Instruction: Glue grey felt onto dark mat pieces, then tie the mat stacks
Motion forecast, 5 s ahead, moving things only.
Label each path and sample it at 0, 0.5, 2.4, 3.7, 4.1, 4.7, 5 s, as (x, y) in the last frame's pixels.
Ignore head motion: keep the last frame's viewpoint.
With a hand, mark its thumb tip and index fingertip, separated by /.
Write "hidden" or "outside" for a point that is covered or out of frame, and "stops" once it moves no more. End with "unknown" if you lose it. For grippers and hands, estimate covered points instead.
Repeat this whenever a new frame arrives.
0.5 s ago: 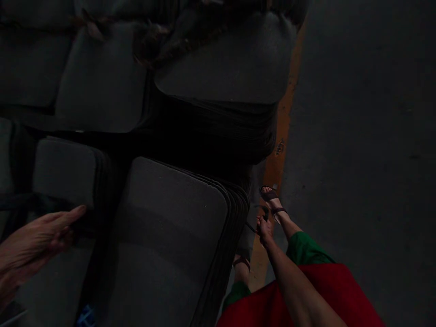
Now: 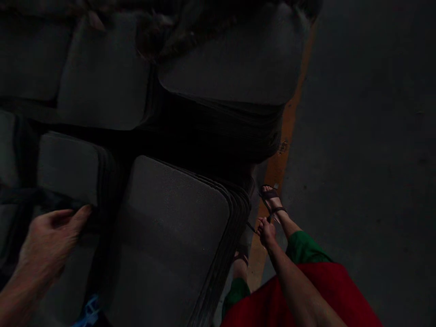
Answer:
dark grey cloth strap: (61, 202) (46, 200) (90, 194) (171, 258) (175, 251) (152, 280) (165, 269)

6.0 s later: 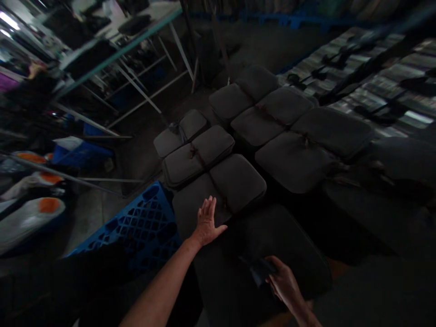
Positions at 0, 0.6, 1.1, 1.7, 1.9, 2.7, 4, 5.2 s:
dark grey cloth strap: (256, 268) (254, 265) (252, 265) (254, 262) (256, 252) (248, 258) (256, 257) (261, 259)
left hand: (223, 225)/(214, 201) (209, 233)/(197, 218) (239, 247)/(236, 250) (237, 250)/(236, 250) unknown
right hand: (271, 273)/(263, 263) (270, 273)/(263, 262) (266, 285)/(261, 267) (276, 287)/(272, 288) (279, 272)/(272, 271) (259, 263)/(258, 269) unknown

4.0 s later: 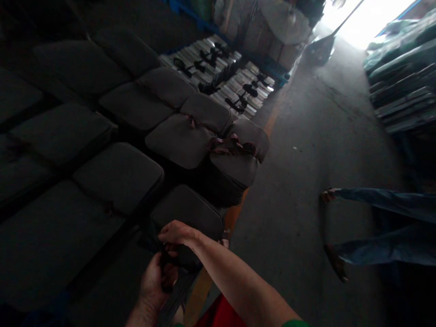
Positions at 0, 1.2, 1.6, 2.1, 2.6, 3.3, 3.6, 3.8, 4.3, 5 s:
dark grey cloth strap: (160, 249) (158, 252) (144, 263) (145, 272) (153, 272) (148, 283) (143, 276) (150, 266) (153, 263) (160, 264)

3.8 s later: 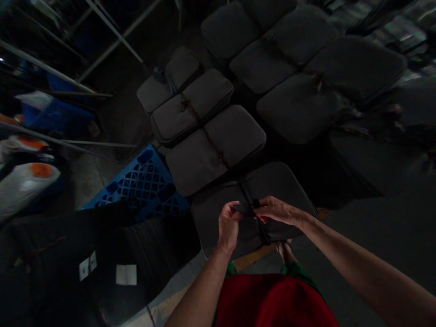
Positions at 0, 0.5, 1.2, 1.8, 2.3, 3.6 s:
left hand: (240, 210)/(237, 204) (255, 213)/(252, 214) (252, 215)/(251, 215) (253, 210)/(252, 209) (244, 210)/(245, 211) (215, 177)/(201, 159)
right hand: (252, 211)/(257, 219) (252, 213)/(250, 215) (258, 215)/(252, 213) (256, 208)/(255, 209) (257, 208)/(256, 210) (237, 155)/(239, 139)

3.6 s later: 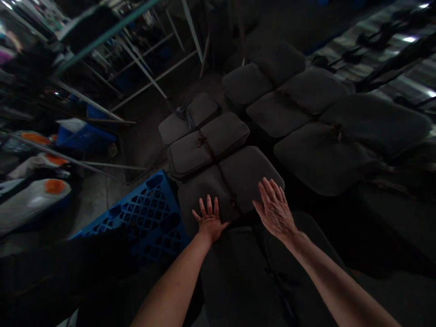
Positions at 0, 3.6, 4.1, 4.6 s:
dark grey cloth strap: (276, 274) (276, 274) (276, 274) (283, 292)
left hand: (228, 220)/(215, 198) outside unknown
right hand: (257, 204)/(259, 186) outside (306, 293)/(301, 285) (281, 282)/(289, 285)

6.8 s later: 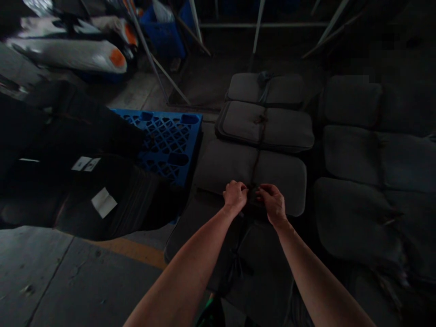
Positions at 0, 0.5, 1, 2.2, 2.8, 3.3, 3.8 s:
dark grey cloth strap: (236, 263) (236, 263) (236, 263) (236, 263) (236, 263) (234, 271) (235, 291)
reddish-brown cloth strap: (253, 191) (251, 190) (246, 189) (252, 186) (289, 135) stops
left hand: (248, 190)/(247, 191) (246, 190)/(244, 192) (245, 194)/(244, 193) (249, 204)/(251, 201) (257, 281)/(263, 273) (229, 281)/(233, 270) (230, 273)/(233, 274)
right hand: (260, 189)/(261, 187) (259, 189)/(259, 188) (248, 186)/(247, 185) (260, 180)/(256, 178) (270, 238)/(267, 234) (238, 268)/(243, 275) outside

